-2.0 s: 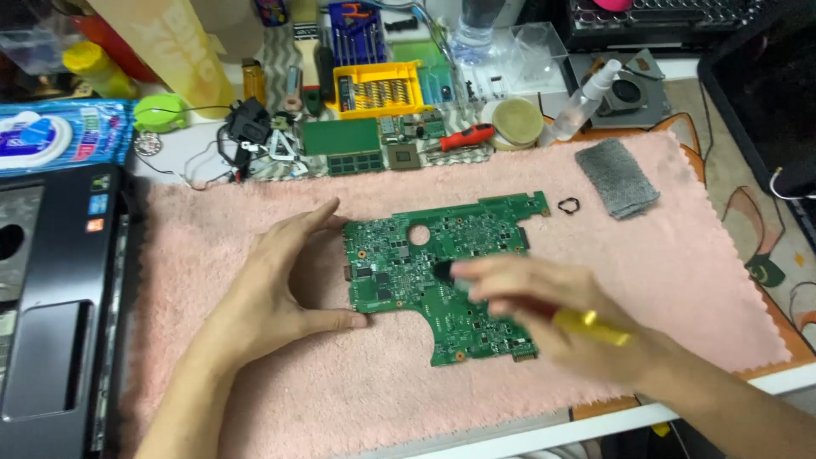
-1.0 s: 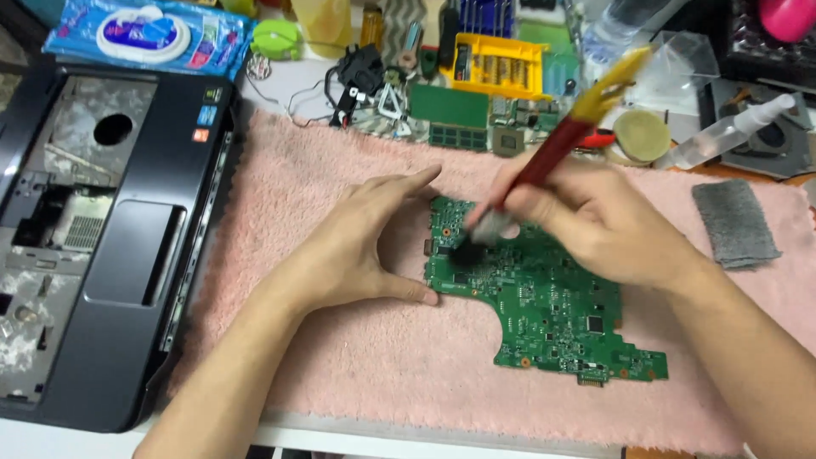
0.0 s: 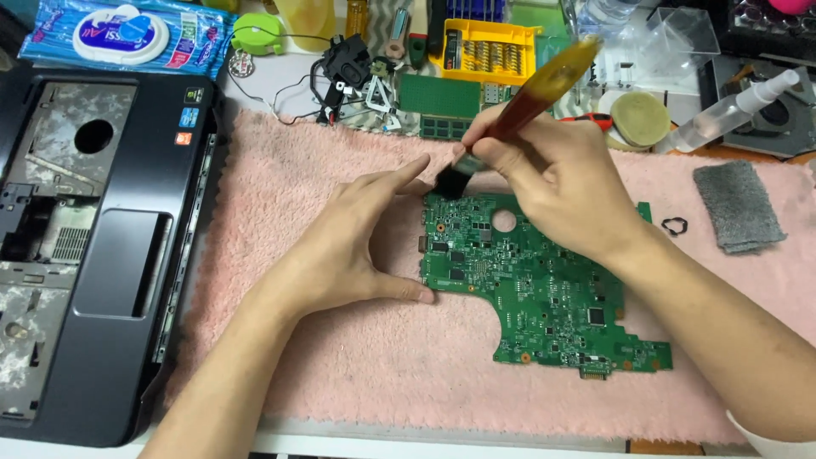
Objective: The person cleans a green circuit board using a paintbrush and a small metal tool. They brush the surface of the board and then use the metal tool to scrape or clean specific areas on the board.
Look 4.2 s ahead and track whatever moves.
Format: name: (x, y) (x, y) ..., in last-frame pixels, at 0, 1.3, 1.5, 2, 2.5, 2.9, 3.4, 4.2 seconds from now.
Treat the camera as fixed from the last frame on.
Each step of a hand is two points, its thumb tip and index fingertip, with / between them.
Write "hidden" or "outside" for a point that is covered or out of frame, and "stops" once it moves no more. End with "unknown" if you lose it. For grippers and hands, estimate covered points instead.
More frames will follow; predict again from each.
paintbrush with red and yellow handle: (506, 121) (753, 172) (770, 181) (641, 199) (667, 207) (689, 232) (713, 277) outside
right hand: (477, 143)/(466, 145) (701, 179)/(693, 174) (707, 190)/(693, 185) (605, 207)/(600, 203) (652, 209)/(651, 211) (669, 234)/(665, 226) (642, 282)/(641, 268) (791, 358)/(781, 344)

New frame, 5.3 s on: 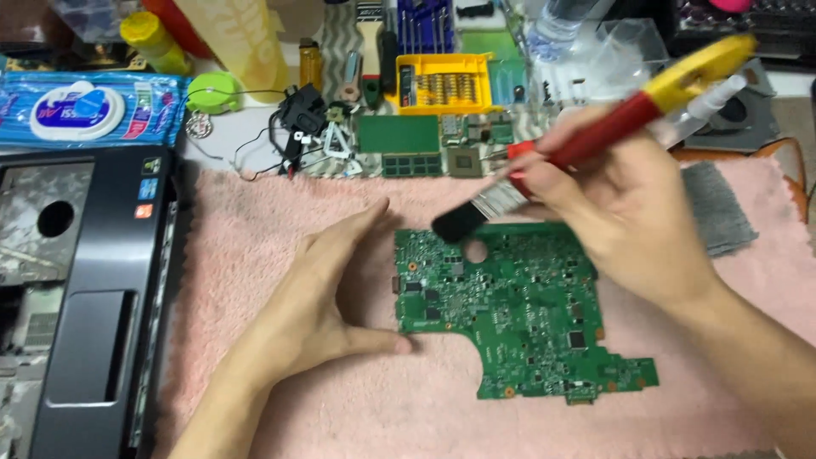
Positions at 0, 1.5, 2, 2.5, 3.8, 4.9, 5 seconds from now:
paintbrush with red and yellow handle: (580, 144) (494, 326) (478, 318) (484, 318) (480, 325) (488, 340) (494, 341)
left hand: (408, 358)/(380, 203) (556, 298)/(536, 269) (532, 279)/(527, 287) (536, 286)/(534, 294) (532, 279)/(534, 283) (518, 278)/(528, 299) (522, 284)/(532, 306)
right hand: (533, 174)/(536, 154) (604, 261)/(605, 262) (558, 281)/(560, 279) (549, 278)/(553, 273) (548, 304)/(554, 314) (564, 299)/(555, 314) (572, 292)/(559, 301)

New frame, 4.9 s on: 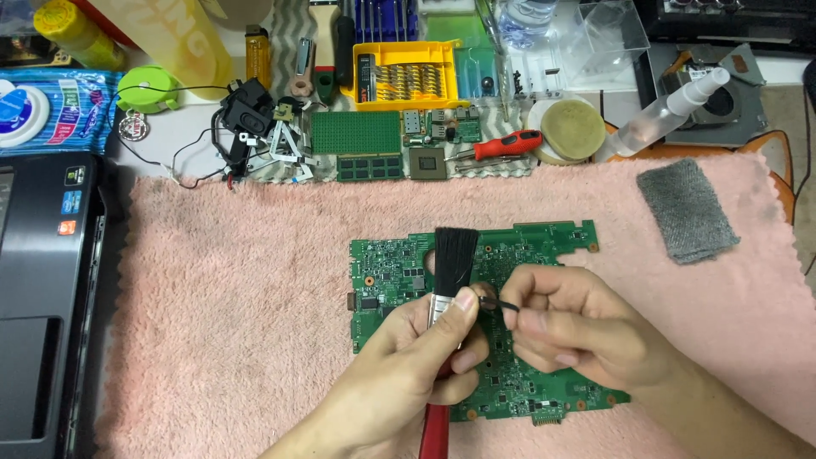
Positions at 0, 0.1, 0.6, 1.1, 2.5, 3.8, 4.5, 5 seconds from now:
paintbrush with red and yellow handle: (441, 363) (446, 367) (445, 370) (429, 355) (429, 363) (383, 362) (426, 368) (401, 338)
black elastic band: (501, 305) (508, 305) (523, 300) (502, 312) (497, 329) (509, 352) (539, 359) (561, 365)
left hand: (475, 294)/(487, 317) (477, 303)/(489, 326) (499, 322)/(504, 329) (493, 319)/(490, 311) (482, 321)/(492, 307) (471, 335)/(434, 340) (513, 387)/(463, 383) (489, 334)/(432, 342)
right hand: (523, 318)/(515, 332) (533, 310)/(519, 319) (549, 308)/(534, 322) (529, 330)/(514, 332) (593, 331)/(484, 323) (590, 389)/(500, 359) (529, 346)/(505, 362) (547, 321)/(535, 331)

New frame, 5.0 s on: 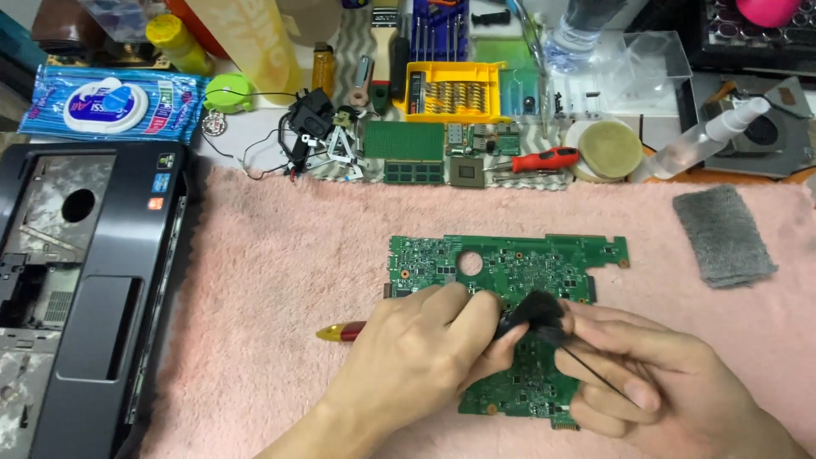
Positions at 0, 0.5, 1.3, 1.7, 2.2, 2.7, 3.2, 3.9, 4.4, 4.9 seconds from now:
paintbrush with red and yellow handle: (440, 325) (431, 315) (414, 356) (436, 354) (428, 361) (419, 358) (425, 356) (445, 316) (445, 333) (426, 310)
black elastic band: (589, 367) (544, 306) (597, 296) (538, 284) (506, 299) (498, 310) (541, 298) (532, 338) (540, 338) (506, 287)
left hand: (522, 330)/(468, 332) (513, 304)/(474, 267) (504, 359)/(472, 351) (489, 309)/(472, 328) (508, 339)/(484, 370) (507, 347)/(506, 362) (511, 360)/(478, 390) (499, 285)/(504, 283) (489, 285)/(511, 284) (472, 265)/(477, 254)
right hand: (577, 329)/(565, 336) (563, 319)/(539, 326) (615, 283)/(596, 302) (554, 319)/(540, 303) (586, 359)/(521, 346) (583, 352)/(523, 355) (640, 345)/(585, 348) (563, 399)/(551, 366) (557, 392)/(577, 393) (632, 331)/(624, 359)

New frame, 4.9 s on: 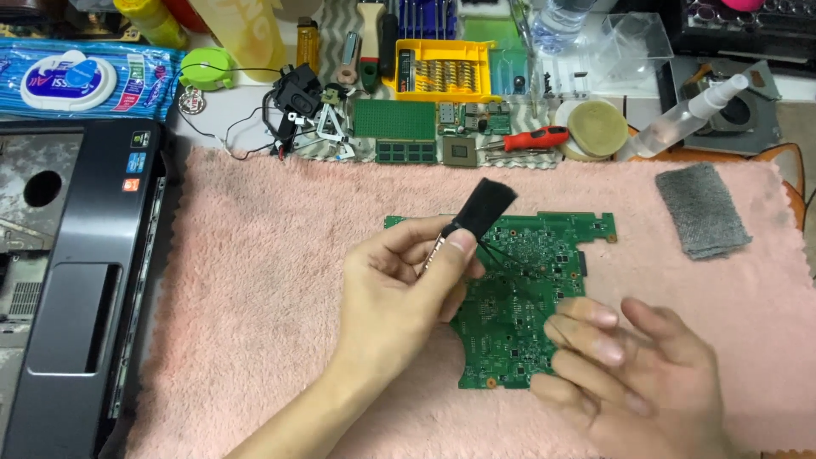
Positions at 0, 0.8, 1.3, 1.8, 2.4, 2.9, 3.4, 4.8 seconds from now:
paintbrush with red and yellow handle: (421, 287) (463, 357) (482, 352) (431, 329) (453, 340) (482, 354) (436, 351) (459, 346)
black elastic band: (500, 261) (585, 271) (643, 345) (531, 364) (545, 314) (618, 333) (524, 324) (547, 316)
left hand: (466, 240)/(470, 229) (537, 339)/(528, 304) (559, 375)/(558, 341) (497, 319)/(500, 302) (515, 313)/(502, 274) (549, 346)/(547, 319) (504, 347)/(479, 341) (521, 312)/(515, 282)
right hand: (621, 298)/(615, 325) (581, 273)/(558, 251) (620, 417)/(609, 304) (528, 389)/(498, 365) (546, 328)/(566, 305) (623, 340)/(585, 283) (519, 331)/(512, 308) (558, 326)/(560, 304)

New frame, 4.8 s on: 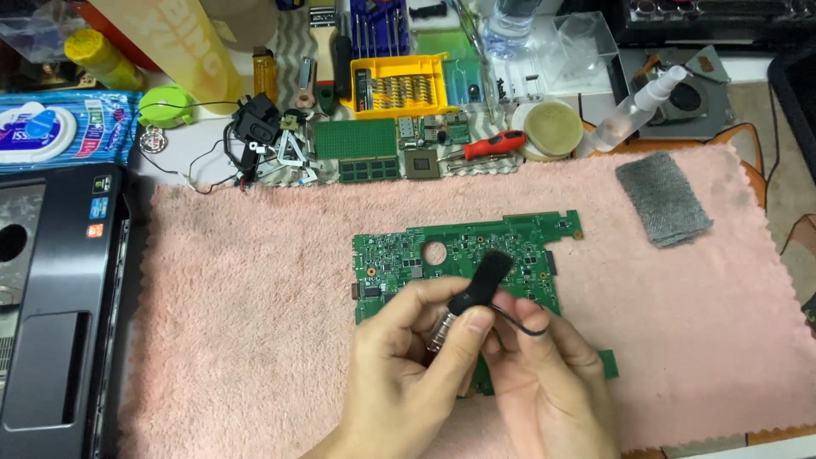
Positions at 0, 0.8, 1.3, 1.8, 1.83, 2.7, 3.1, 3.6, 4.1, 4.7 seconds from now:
paintbrush with red and yellow handle: (427, 360) (428, 362) (427, 358) (463, 336) (466, 332) (572, 297) (573, 305) (568, 303) (577, 296) (633, 310)
black elastic band: (514, 320) (480, 309) (471, 308) (416, 259) (418, 258) (479, 278) (484, 282) (481, 278) (488, 274) (512, 318)
left hand: (484, 319)/(478, 290) (493, 332)/(486, 295) (477, 328)/(460, 291) (431, 271)/(422, 257) (428, 268)/(424, 255) (446, 281)/(412, 211) (446, 276)/(408, 238) (442, 283)/(391, 227) (448, 280)/(408, 215) (497, 322)/(460, 252)
right hand: (529, 328)/(528, 306) (502, 321)/(510, 307) (485, 326)/(493, 310) (462, 395)/(451, 330) (474, 388)/(459, 327) (625, 311)/(600, 279) (618, 321)/(601, 291) (618, 326)/(601, 288) (626, 312)/(631, 300) (553, 331)/(544, 293)

